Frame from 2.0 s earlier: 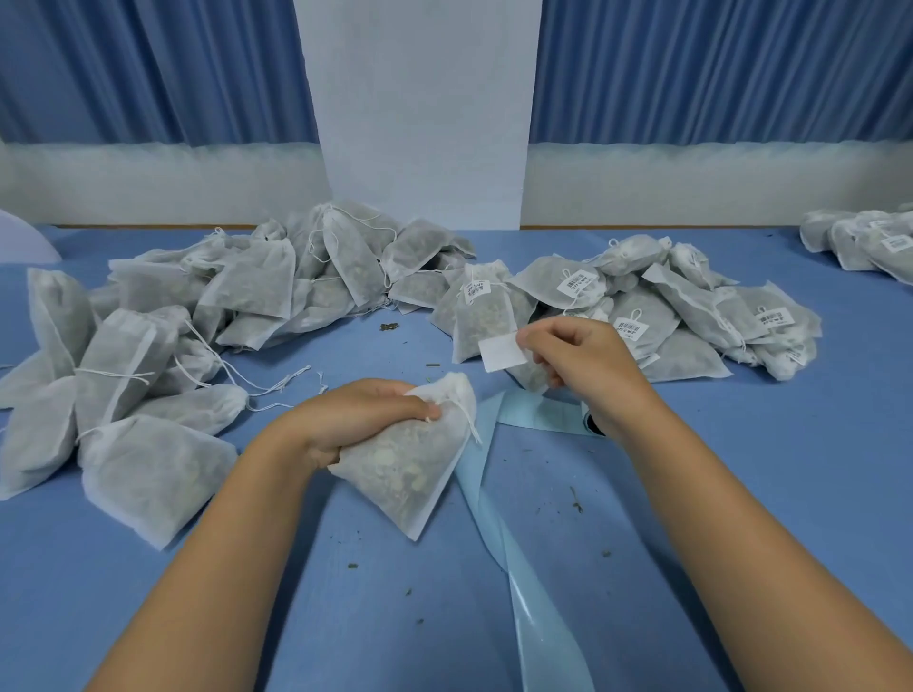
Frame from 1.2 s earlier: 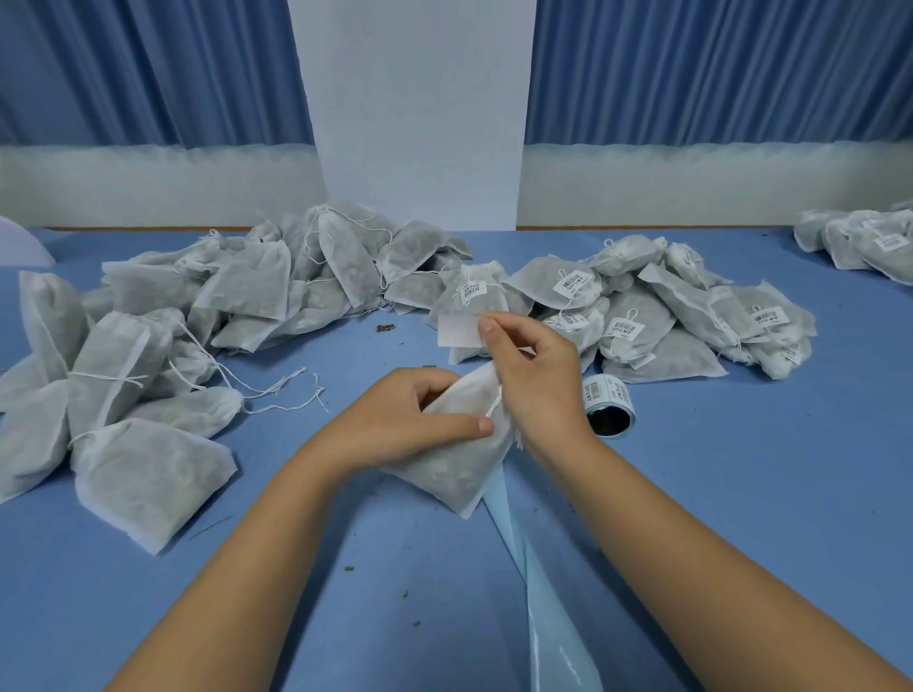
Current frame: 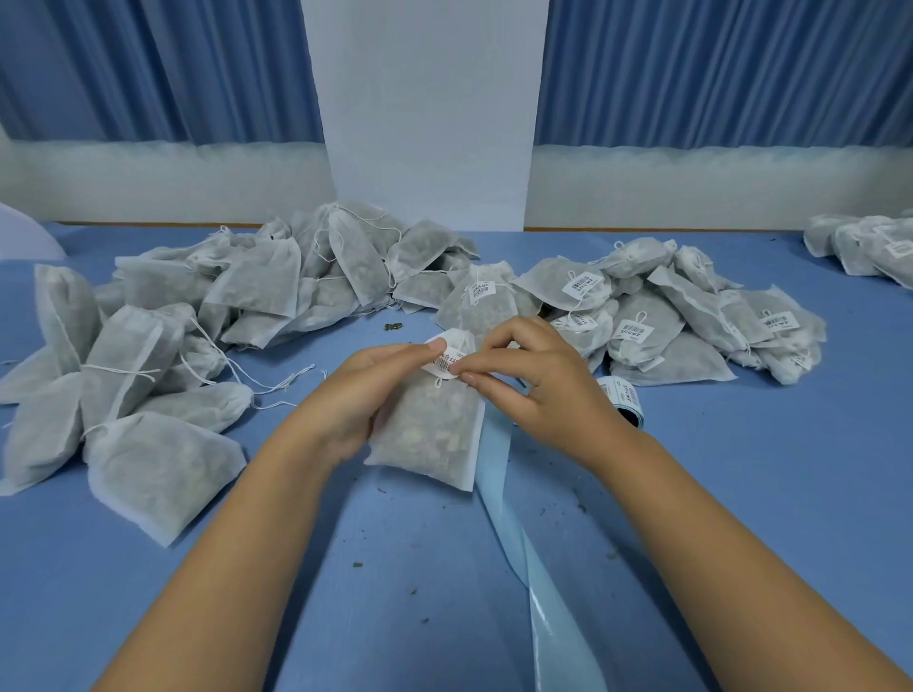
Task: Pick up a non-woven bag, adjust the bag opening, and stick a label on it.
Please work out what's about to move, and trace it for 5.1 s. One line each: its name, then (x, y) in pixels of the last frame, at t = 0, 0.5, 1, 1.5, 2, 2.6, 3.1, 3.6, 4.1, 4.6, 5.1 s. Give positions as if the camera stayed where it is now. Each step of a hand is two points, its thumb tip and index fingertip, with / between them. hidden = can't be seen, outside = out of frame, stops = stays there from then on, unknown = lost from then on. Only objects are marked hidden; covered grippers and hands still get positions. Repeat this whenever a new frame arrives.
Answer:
white non-woven bag: (432, 418) (434, 402) (452, 364) (478, 325) (473, 316) (481, 310) stops
white barcode label: (447, 360) (444, 351) (443, 320) (487, 299) stops
white non-woven bag: (194, 364) (194, 364) (194, 364) (194, 364) (187, 364) (251, 374) (258, 376) (265, 380) (338, 391) (415, 403) (396, 417)
left hand: (450, 349)/(461, 365) (431, 336)/(450, 351) (372, 316)/(432, 348) (305, 393)/(305, 382) (317, 365)/(322, 361) (423, 391)/(436, 391) (429, 400)/(448, 403) (379, 340)/(391, 349) (411, 351)/(419, 357) (444, 370)/(460, 380) (436, 368)/(449, 379)
right hand: (467, 370)/(454, 360) (467, 371)/(447, 345) (471, 354)/(470, 349) (487, 354)/(489, 342) (463, 345)/(471, 334) (369, 355)/(378, 361) unknown

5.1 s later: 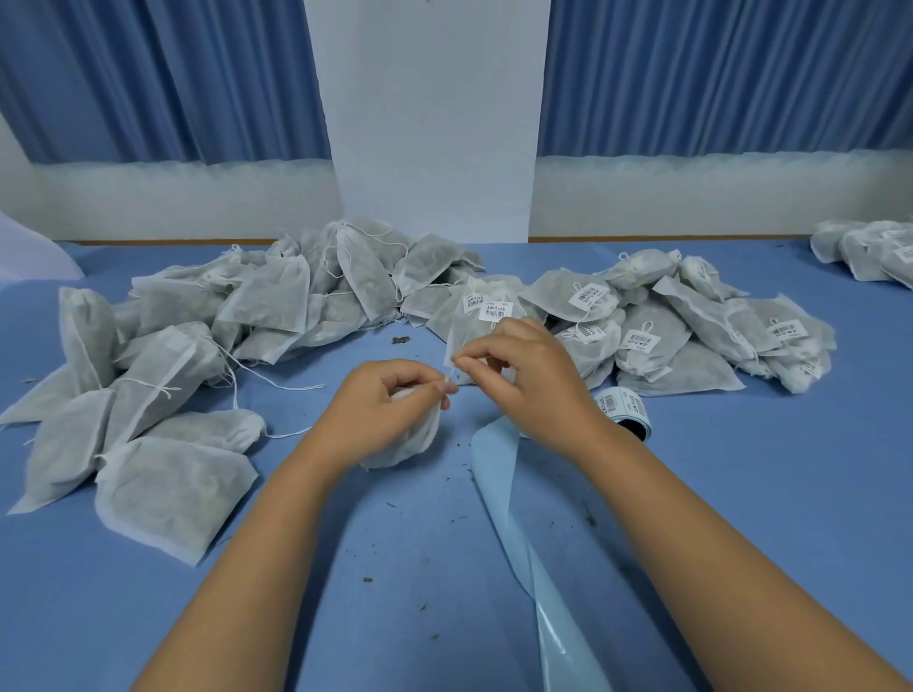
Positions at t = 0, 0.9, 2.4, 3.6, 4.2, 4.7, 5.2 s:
white non-woven bag: (405, 434) (406, 436) (418, 450) (414, 445) stops
left hand: (443, 382)/(456, 393) (431, 373)/(441, 396) (458, 396)/(466, 414) (457, 382)/(453, 396) (447, 384)/(450, 402) (440, 376)/(452, 388) (440, 373)/(460, 385)
right hand: (462, 360)/(456, 363) (441, 389)/(439, 392) (480, 368)/(484, 369) (460, 386)/(456, 396) (465, 392)/(448, 391) (462, 381)/(455, 389) (456, 387)/(456, 378)

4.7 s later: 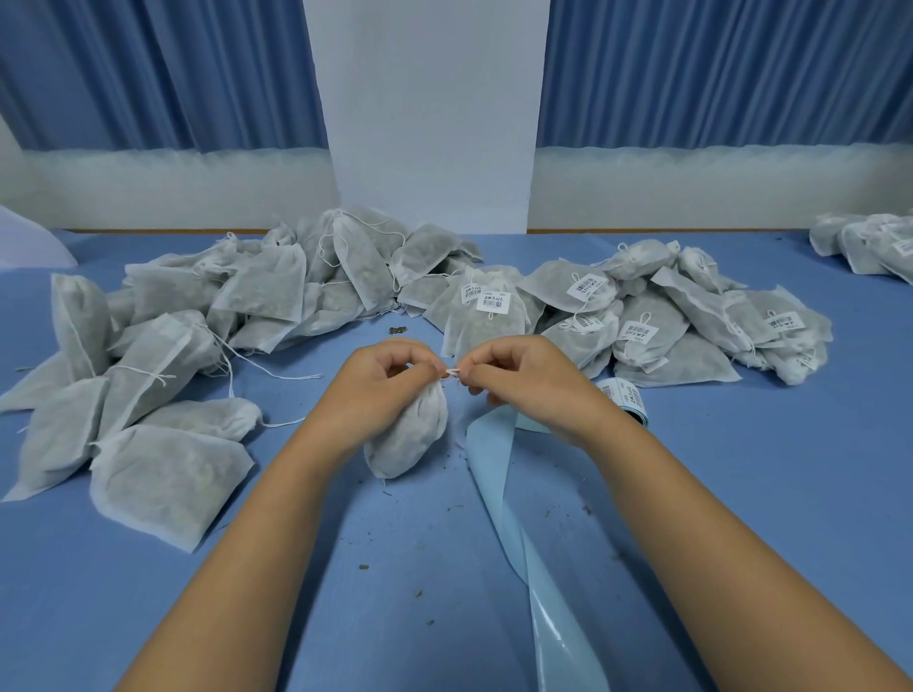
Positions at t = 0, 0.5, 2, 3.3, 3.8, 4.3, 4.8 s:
white non-woven bag: (408, 431) (409, 433) (416, 442) (419, 365) (437, 415) (450, 454) (454, 449)
label roll with blue backing strip: (623, 402) (623, 402) (623, 402) (623, 402) (623, 402) (638, 422) (625, 420)
left hand: (437, 366)/(449, 377) (437, 362)/(457, 374) (447, 365)/(456, 375) (400, 318)/(415, 324) (449, 376)/(450, 384) (484, 412)/(508, 432) (479, 405)/(501, 423)
right hand: (459, 371)/(452, 378) (453, 377)/(453, 367) (492, 327)/(488, 338) (432, 368)/(427, 367) (561, 378)/(566, 377) (596, 399)/(595, 391) (578, 417)/(579, 388)

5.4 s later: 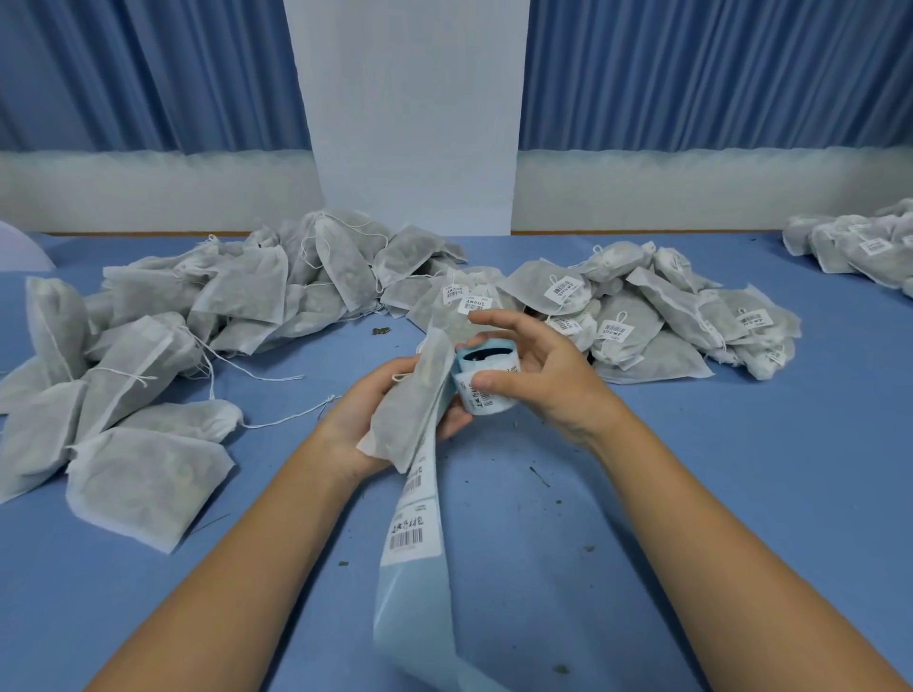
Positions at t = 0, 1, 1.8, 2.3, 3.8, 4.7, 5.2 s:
white non-woven bag: (409, 404) (413, 363) (398, 374) (406, 408) (406, 411) (417, 416) (440, 428)
label roll with blue backing strip: (488, 377) (444, 405) (448, 382) (384, 357) stops
white barcode label: (409, 534) (445, 436) (479, 402) (469, 398) (457, 396) (486, 310) (494, 314)
left hand: (454, 367)/(480, 365) (408, 328)/(418, 331) (398, 337)/(406, 342) (417, 366)/(436, 368) (425, 371)/(439, 376) (430, 376)/(439, 379) (466, 413)/(458, 392)
right hand: (470, 383)/(468, 319) (444, 443)/(430, 448) (461, 434)/(454, 401) (463, 427)/(462, 389) (464, 394)/(462, 374) (484, 356)/(488, 325) (478, 357)/(497, 320)

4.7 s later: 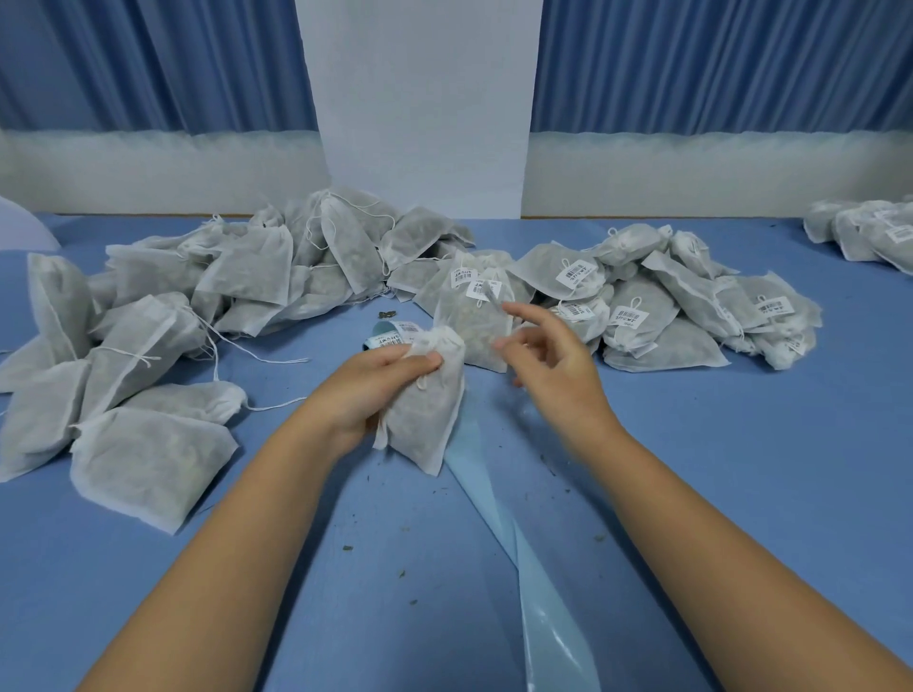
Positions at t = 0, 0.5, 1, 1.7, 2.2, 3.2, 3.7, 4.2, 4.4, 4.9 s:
white non-woven bag: (424, 401) (447, 414) (446, 407) (447, 392) (480, 332) (470, 321) stops
white barcode label: (496, 293) (505, 297) (465, 361) (463, 352) (485, 295) (476, 303) stops
white non-woven bag: (253, 265) (253, 265) (253, 265) (253, 265) (253, 265) (253, 265) (253, 265) (290, 304) (321, 288) (372, 338)
left hand: (437, 360)/(446, 363) (474, 399)/(466, 377) (467, 390)/(458, 372) (451, 339)/(461, 350) (418, 306)/(431, 328) (261, 321)/(265, 291) (260, 296)/(247, 282) (296, 300)/(286, 310) (284, 289)/(289, 281) (325, 322)/(331, 314)
right hand: (494, 341)/(498, 309) (487, 341)/(507, 303) (476, 350)/(475, 358) (471, 350)/(469, 362) (501, 316)/(518, 304) (469, 341)/(463, 328) (468, 347)/(455, 335) (465, 348)/(456, 333) (463, 333)/(454, 310) (461, 295)/(439, 308)

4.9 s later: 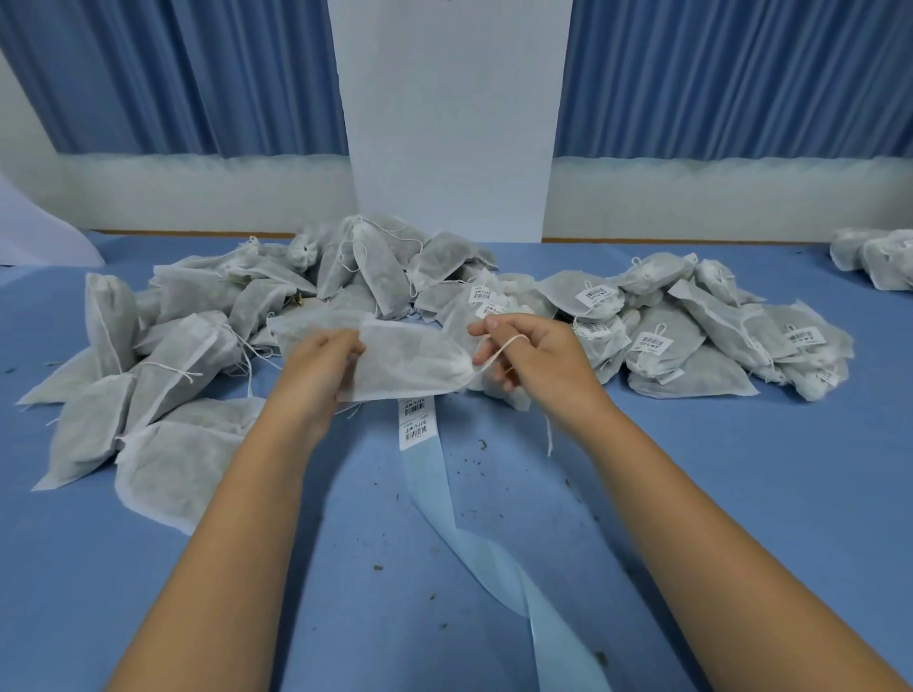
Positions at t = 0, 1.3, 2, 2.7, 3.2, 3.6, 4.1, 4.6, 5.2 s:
white non-woven bag: (404, 360) (390, 432) (388, 442) (394, 439) (395, 440) (391, 448) (394, 456) (395, 447) (388, 459)
left hand: (358, 343)/(364, 335) (458, 378)/(459, 398) (453, 377)/(461, 400) (447, 364)/(461, 375) (447, 364)/(461, 374) (448, 371)/(458, 388) (458, 372)/(458, 381) (449, 368)/(464, 369) (480, 404)/(468, 390)
right hand: (492, 320)/(471, 333) (524, 310)/(514, 337) (483, 331)/(473, 359) (459, 372)/(451, 370) (456, 376)/(467, 371) (462, 376)/(447, 372) (462, 377)/(454, 390) (468, 371)/(456, 368) (463, 359)/(461, 363)

